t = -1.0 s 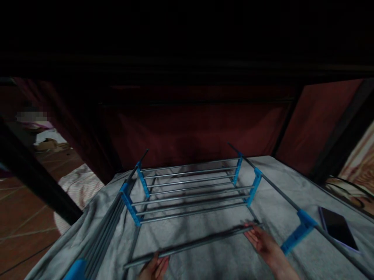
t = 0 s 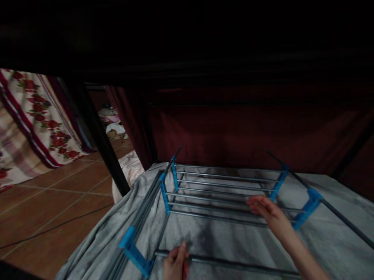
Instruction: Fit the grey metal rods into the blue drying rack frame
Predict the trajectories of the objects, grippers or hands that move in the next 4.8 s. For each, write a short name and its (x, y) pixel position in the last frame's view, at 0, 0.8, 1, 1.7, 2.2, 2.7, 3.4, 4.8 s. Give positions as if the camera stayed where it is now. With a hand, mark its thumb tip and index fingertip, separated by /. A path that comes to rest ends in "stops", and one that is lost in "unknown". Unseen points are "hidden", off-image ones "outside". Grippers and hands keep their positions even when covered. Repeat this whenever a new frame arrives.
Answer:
left hand: (191, 230)/(189, 251) (182, 151)/(180, 156) (182, 155)/(180, 160) (183, 158)/(180, 161) stops
right hand: (251, 200)/(249, 201) (213, 171)/(207, 168) (213, 169)/(207, 166) (214, 170)/(208, 169) (213, 170)/(209, 169) (210, 169)/(208, 172) (239, 169)/(232, 167) (274, 156)/(271, 162)

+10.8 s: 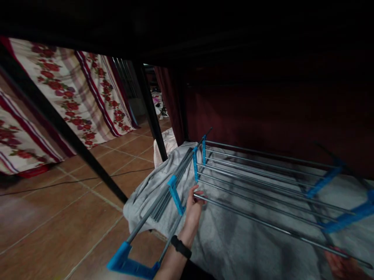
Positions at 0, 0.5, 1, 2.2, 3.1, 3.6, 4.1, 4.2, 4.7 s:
grey metal rod: (260, 222) (255, 221) (254, 218) (252, 209) (247, 220) (250, 221) (238, 199) (232, 194) (222, 181)
left hand: (205, 198)/(197, 188) (202, 189)/(200, 189) (201, 189)/(198, 190) (203, 192)/(203, 191) (203, 189)/(201, 191) (207, 185)/(204, 184) (227, 179)/(220, 175) (230, 181)/(223, 176) (237, 191)/(230, 186)

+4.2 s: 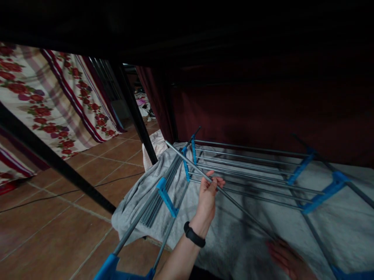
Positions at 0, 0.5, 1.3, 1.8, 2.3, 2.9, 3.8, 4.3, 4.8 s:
grey metal rod: (221, 190) (209, 179) (225, 179) (226, 200) (234, 207) (228, 213) (247, 216) (247, 220) (246, 219)
left hand: (219, 178)/(213, 174) (225, 187)/(220, 182) (219, 195)/(217, 200) (216, 209)/(212, 209) (217, 211)/(213, 211) (213, 214)/(218, 214) (205, 210)/(210, 210) (208, 214)/(210, 216) (205, 214)/(209, 214)
right hand: (277, 244)/(275, 242) (244, 243)/(245, 245) (261, 217)/(255, 216) (271, 201)/(269, 200) (290, 197)/(292, 197) (297, 213)/(304, 217) (300, 230)/(305, 229) (301, 237)/(302, 229) (300, 232)/(302, 229)

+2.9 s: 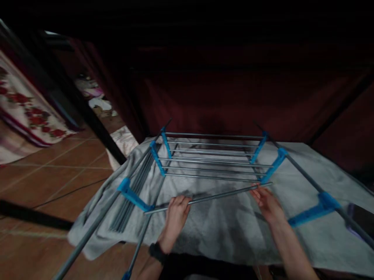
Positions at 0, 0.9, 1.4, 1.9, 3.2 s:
grey metal rod: (202, 200) (219, 198) (220, 202) (219, 201) (219, 193)
left hand: (188, 204)/(193, 203) (180, 202)/(186, 201) (184, 205)/(186, 206) (181, 206)/(185, 205) (165, 183)/(159, 187)
right hand: (255, 186)/(260, 188) (259, 198)/(261, 197) (259, 204)/(260, 198) (258, 200)/(260, 198) (262, 199)/(264, 196)

